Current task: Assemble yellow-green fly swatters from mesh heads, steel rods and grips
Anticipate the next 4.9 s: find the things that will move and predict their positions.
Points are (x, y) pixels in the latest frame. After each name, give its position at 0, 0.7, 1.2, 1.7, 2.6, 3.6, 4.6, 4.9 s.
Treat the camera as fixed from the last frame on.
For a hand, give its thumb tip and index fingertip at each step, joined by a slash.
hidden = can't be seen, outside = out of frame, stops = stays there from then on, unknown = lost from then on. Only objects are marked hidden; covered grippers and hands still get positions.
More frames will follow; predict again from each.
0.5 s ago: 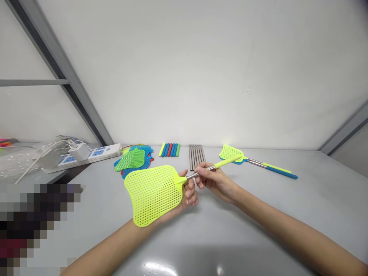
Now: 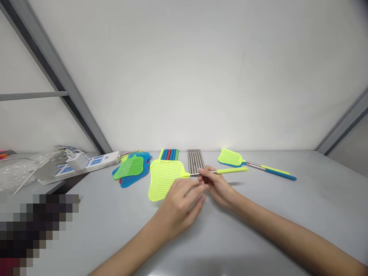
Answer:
yellow-green fly swatter with steel rod: (197, 175) (197, 186) (197, 189) (198, 193) (210, 201) (208, 201) (211, 196) (211, 196)
left hand: (201, 199)/(209, 189) (188, 191)/(190, 198) (190, 193)/(191, 200) (198, 198)/(197, 207) (206, 206)/(203, 216) (204, 205)/(200, 212) (201, 199)/(198, 206) (200, 198)/(197, 205)
right hand: (202, 170)/(206, 176) (195, 182)/(195, 184) (195, 182)/(196, 189) (195, 187)/(199, 203) (204, 199)/(215, 210) (204, 197)/(215, 207) (206, 192)/(216, 201) (206, 191)/(216, 201)

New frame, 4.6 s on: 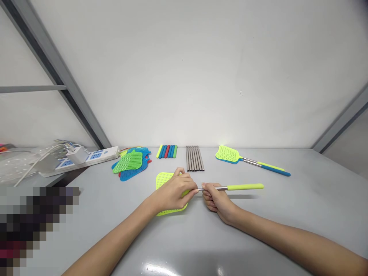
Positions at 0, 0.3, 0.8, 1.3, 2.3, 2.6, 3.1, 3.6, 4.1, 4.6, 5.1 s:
left hand: (197, 191)/(194, 198) (196, 191)/(194, 197) (194, 191)/(192, 198) (198, 196)/(194, 201) (199, 198)/(195, 206) (199, 198)/(195, 206) (200, 198)/(195, 206) (199, 197)/(195, 205) (200, 197)/(193, 203) (194, 191)/(192, 195) (193, 189)/(191, 193)
right hand: (202, 185)/(212, 194) (202, 184)/(211, 194) (202, 184)/(212, 195) (202, 185)/(212, 199) (200, 187)/(211, 202) (200, 186)/(210, 202) (200, 187)/(210, 202) (200, 187)/(209, 203) (200, 186)/(209, 201) (203, 183)/(212, 199) (204, 182)/(212, 198)

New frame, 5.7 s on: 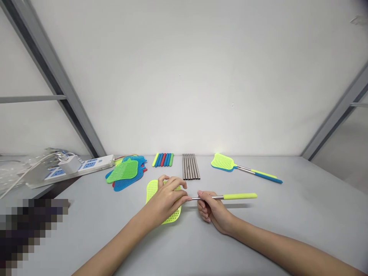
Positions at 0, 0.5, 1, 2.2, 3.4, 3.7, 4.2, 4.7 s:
left hand: (190, 198)/(187, 201) (191, 201)/(190, 202) (191, 200)/(191, 202) (192, 201)/(193, 204) (192, 201)/(195, 207) (192, 201)/(192, 210) (192, 201)/(187, 210) (190, 199)/(185, 208)

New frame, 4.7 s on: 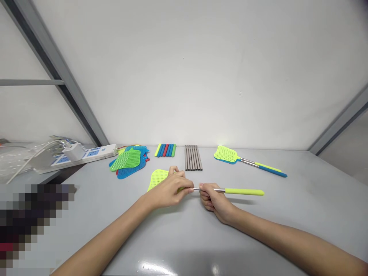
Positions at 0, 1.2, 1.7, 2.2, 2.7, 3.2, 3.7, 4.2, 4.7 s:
left hand: (192, 189)/(187, 197) (190, 188)/(186, 191) (177, 170)/(177, 171) (175, 168)/(169, 177) (198, 196)/(200, 196) (197, 193)/(195, 198) (194, 188)/(190, 195) (195, 187)/(189, 193) (194, 187)/(187, 191)
right hand: (199, 185)/(209, 195) (203, 179)/(210, 193) (205, 179)/(212, 192) (205, 178)/(211, 192) (201, 181)/(209, 195) stops

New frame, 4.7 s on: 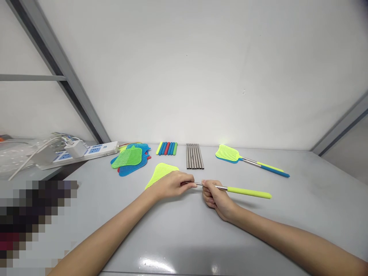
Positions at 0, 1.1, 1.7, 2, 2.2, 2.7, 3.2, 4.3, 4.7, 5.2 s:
left hand: (195, 185)/(189, 189) (197, 190)/(192, 196) (197, 190)/(193, 195) (198, 190)/(195, 194) (198, 190)/(194, 194) (193, 188)/(194, 192) (196, 185)/(191, 190) (191, 178)/(182, 182) (189, 177)/(180, 181) (192, 182)/(184, 189)
right hand: (202, 181)/(211, 190) (202, 181)/(210, 195) (202, 179)/(209, 197) (203, 179)/(210, 197) (203, 179)/(209, 197) (201, 180)/(204, 195) (201, 180)/(208, 192) (200, 178)/(209, 187) (201, 177)/(209, 187) (206, 175)/(212, 189)

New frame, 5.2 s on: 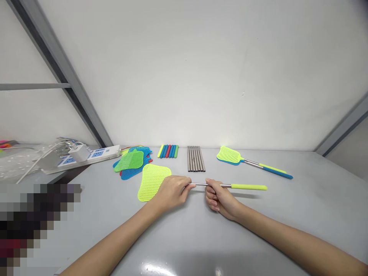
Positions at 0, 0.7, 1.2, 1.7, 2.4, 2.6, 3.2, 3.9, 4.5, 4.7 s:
yellow-green fly swatter with steel rod: (203, 185) (199, 190) stops
left hand: (193, 185)/(185, 192) (199, 194)/(201, 195) (199, 194)/(200, 200) (200, 194)/(199, 200) (199, 194)/(199, 200) (199, 193)/(199, 200) (199, 191)/(202, 197) stops
right hand: (207, 178)/(214, 192) (205, 181)/(212, 198) (203, 183)/(210, 201) (203, 183)/(210, 201) (203, 183)/(209, 200) (203, 183)/(209, 201) (202, 181)/(209, 197) (202, 182)/(210, 199) stops

